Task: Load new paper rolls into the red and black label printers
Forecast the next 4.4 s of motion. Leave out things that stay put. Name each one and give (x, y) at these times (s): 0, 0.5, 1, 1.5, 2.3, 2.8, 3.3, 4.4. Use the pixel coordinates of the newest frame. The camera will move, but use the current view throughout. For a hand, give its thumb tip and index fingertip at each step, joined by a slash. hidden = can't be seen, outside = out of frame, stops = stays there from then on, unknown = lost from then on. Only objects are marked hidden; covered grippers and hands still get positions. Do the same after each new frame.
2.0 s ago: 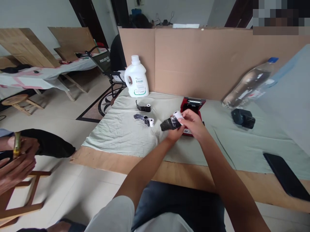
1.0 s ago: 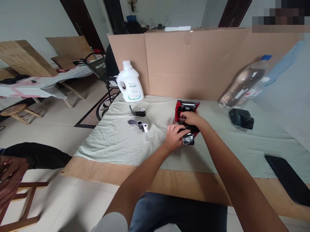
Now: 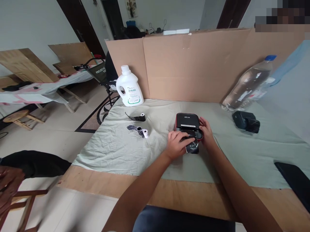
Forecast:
red label printer: (187, 127) (189, 128) (187, 129) (188, 130) (187, 129) (142, 106) (136, 108) (137, 109)
paper roll with black strip: (138, 117) (138, 117) (139, 116) (123, 125) (119, 132) stops
left hand: (188, 142)/(193, 138) (187, 138)/(181, 125) (146, 117)/(146, 111) (127, 123)/(125, 122) (176, 126)/(179, 123) (133, 104)/(136, 107) (129, 106)/(130, 110) (152, 166)/(156, 154)
right hand: (199, 126)/(199, 117) (198, 127)/(196, 118) (199, 126)/(197, 119) (199, 126)/(197, 119) (188, 141)/(193, 125) (144, 113)/(146, 101) (136, 114)/(139, 102) (238, 123)/(261, 116)

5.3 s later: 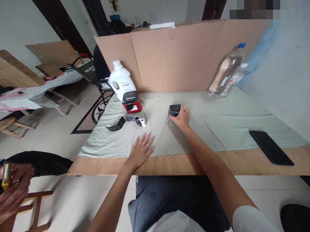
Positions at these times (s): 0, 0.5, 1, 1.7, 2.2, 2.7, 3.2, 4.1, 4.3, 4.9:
left hand: (152, 148)/(154, 138) (152, 149)/(154, 139) (168, 110)/(166, 107) (172, 113)/(172, 107) stops
right hand: (172, 116)/(180, 106) (171, 117)/(184, 106) (186, 112)/(188, 106) (186, 112)/(186, 109) (185, 112)/(185, 109) (185, 112)/(185, 110) (185, 112)/(182, 111) stops

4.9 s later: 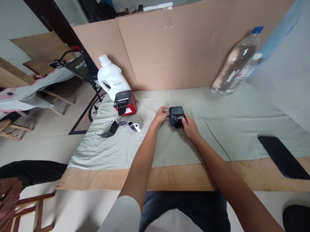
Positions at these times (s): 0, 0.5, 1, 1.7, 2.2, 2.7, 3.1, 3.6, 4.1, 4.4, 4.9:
paper roll with black strip: hidden hidden hidden hidden hidden hidden (177, 116) (178, 114) (178, 114) (165, 111) (103, 145)
left hand: (170, 114)/(168, 109) (168, 115)/(167, 110) (167, 122)/(171, 113) (166, 120)/(171, 114) (167, 117)/(169, 109) (167, 117)/(169, 107) (170, 114)/(170, 103) (174, 110)/(177, 106) (177, 114)/(179, 108) (163, 108)/(164, 109) (109, 141)/(107, 140)
right hand: (183, 118)/(181, 113) (183, 118)/(181, 113) (183, 118)/(181, 113) (183, 119)/(181, 112) (181, 120)/(182, 111) (171, 123)/(186, 108) (172, 123)/(185, 108) (172, 123)/(183, 110) (175, 122)/(184, 109) (175, 123)/(185, 109) (174, 125)/(183, 109)

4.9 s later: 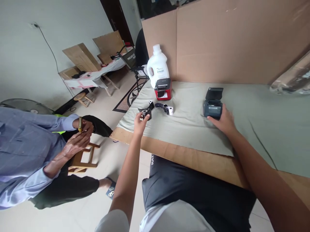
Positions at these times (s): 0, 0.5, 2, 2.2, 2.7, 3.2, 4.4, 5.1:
black label printer: (213, 106) (213, 105) (212, 99) (212, 105) (213, 108) (213, 108) (213, 111) (213, 111)
paper roll with black strip: (148, 107) (148, 107) (208, 112) (214, 101) (212, 107) (213, 106) (214, 115) (210, 116)
paper roll with black strip: (145, 115) (154, 112) (156, 113) stops
left hand: (149, 115)/(146, 114) (156, 117)/(153, 112) (209, 109)/(205, 106) (213, 119)/(203, 107) (211, 128)/(217, 116) (210, 128)/(215, 119) (210, 125)/(215, 124) (210, 125)/(214, 123)
right hand: (208, 117)/(222, 104) (209, 117)/(221, 104) (211, 109)/(205, 107) (217, 100)/(210, 96) (216, 104)/(210, 102) (216, 99)/(224, 92) (215, 104)/(218, 100) (213, 107)/(216, 101)

